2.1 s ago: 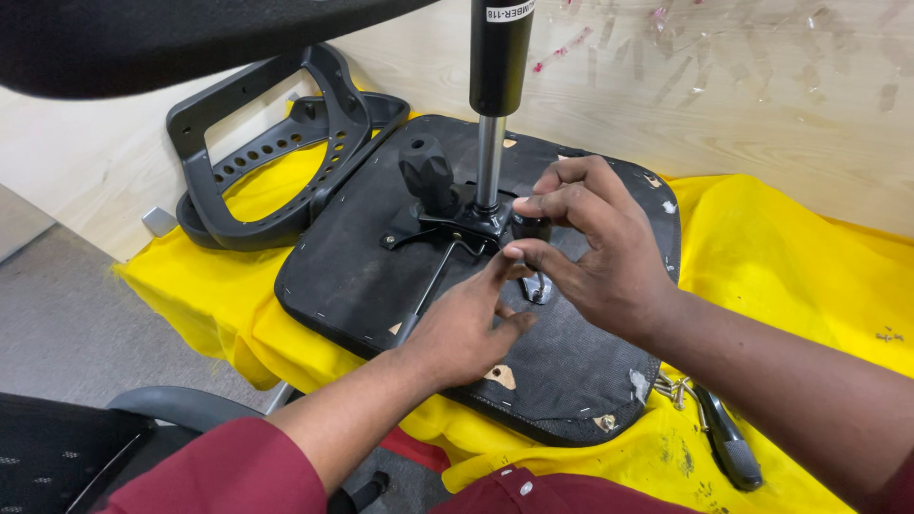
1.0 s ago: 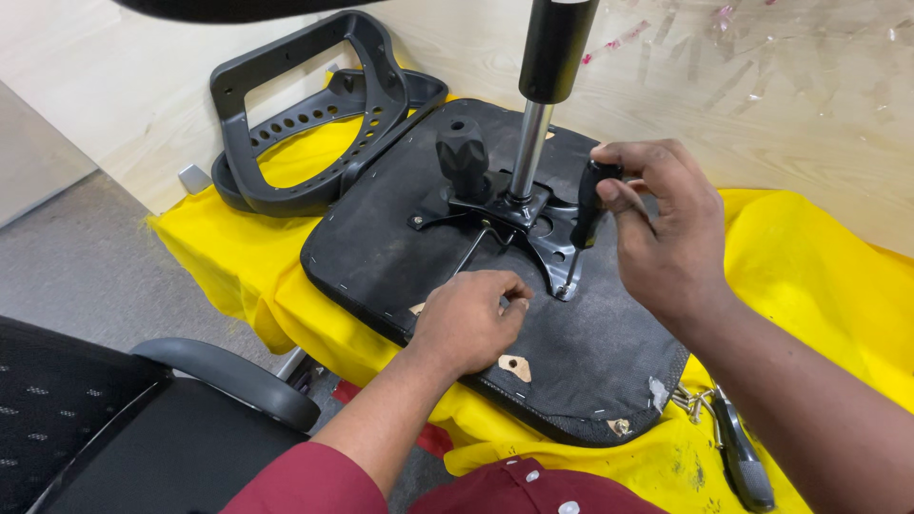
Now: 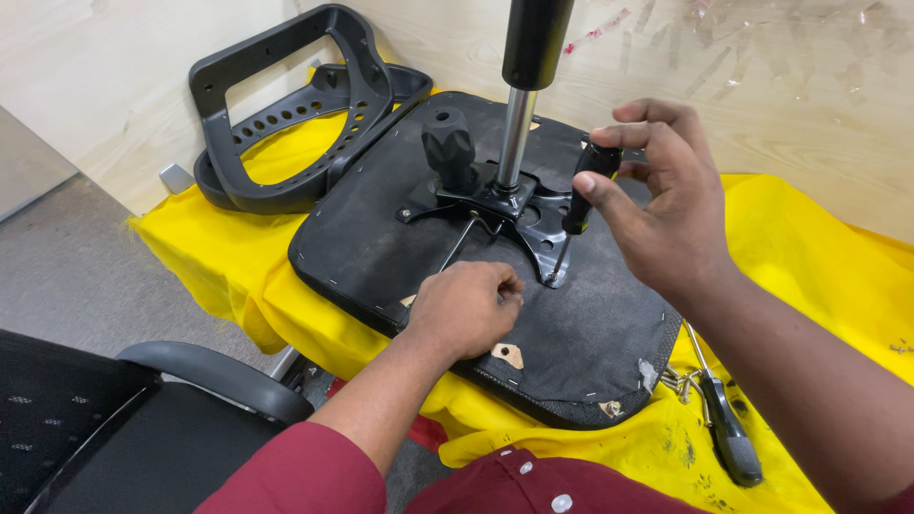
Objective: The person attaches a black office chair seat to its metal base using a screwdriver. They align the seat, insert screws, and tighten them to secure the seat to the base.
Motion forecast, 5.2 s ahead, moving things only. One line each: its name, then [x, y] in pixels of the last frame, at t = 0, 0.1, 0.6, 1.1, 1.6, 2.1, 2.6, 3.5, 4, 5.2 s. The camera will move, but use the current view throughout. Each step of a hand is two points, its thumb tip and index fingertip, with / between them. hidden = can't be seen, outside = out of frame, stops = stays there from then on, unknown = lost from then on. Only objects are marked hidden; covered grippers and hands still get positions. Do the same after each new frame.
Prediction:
left hand: [517, 300]/[514, 288] [516, 301]/[514, 290] [517, 299]/[514, 287] [517, 300]/[514, 287] [515, 299]/[513, 288] [516, 298]/[514, 288] [517, 298]/[515, 288] [516, 297]/[513, 288] [524, 297]/[521, 275] [579, 223]/[568, 194]
right hand: [590, 177]/[604, 144] [583, 178]/[607, 147] [589, 178]/[607, 141] [605, 172]/[597, 137] [574, 198]/[598, 146] [574, 194]/[627, 142] [577, 197]/[635, 145] [594, 195]/[626, 146] [594, 188]/[607, 144] [586, 192]/[603, 147]

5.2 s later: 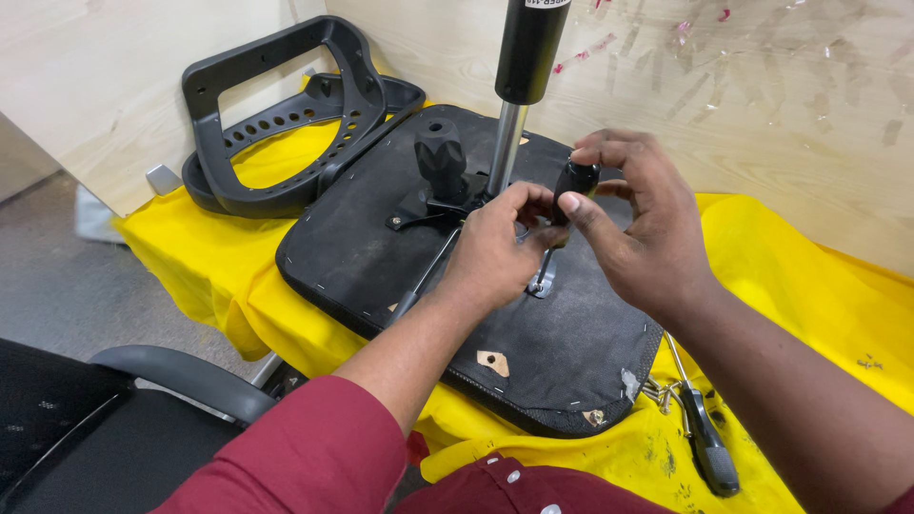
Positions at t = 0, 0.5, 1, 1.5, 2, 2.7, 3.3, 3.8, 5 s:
black-handled screwdriver: [563, 211] [553, 210] [542, 227] [619, 223] [641, 260] [583, 264] [584, 263] [584, 263] [591, 267]
small silver screw: [537, 287] [537, 287] [537, 287] [537, 287] [554, 280] [579, 313] [585, 327] [688, 366] hidden
left hand: [563, 234]/[553, 206] [557, 238]/[546, 214] [541, 255]/[547, 222] [516, 272]/[519, 257] [543, 290]/[543, 283] [574, 307]/[563, 301] [579, 322]/[569, 310] [642, 356]/[622, 346] [503, 346]/[502, 324]
right hand: [570, 205]/[585, 162] [571, 202]/[571, 166] [558, 210]/[564, 177] [678, 188]/[698, 163] [719, 258]/[727, 256] [626, 293]/[645, 285] [606, 340]/[611, 323] [648, 384]/[656, 363] [597, 295]/[623, 262]

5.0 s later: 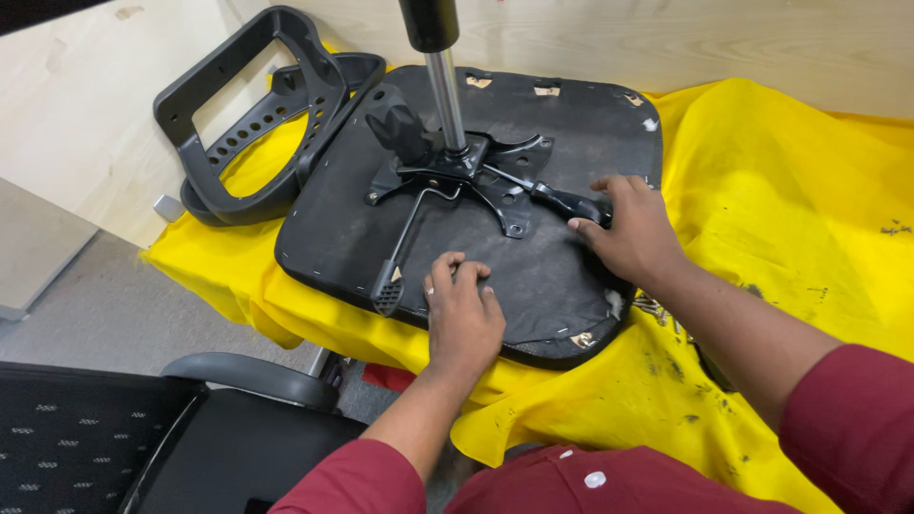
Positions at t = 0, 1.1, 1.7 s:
black-handled screwdriver: [548, 197] [397, 194] [404, 188]
left hand: [488, 292]/[484, 272] [405, 256]/[413, 257] [400, 252]/[403, 267]
right hand: [575, 224]/[596, 184] [449, 206]/[460, 186] [447, 202]/[456, 186]

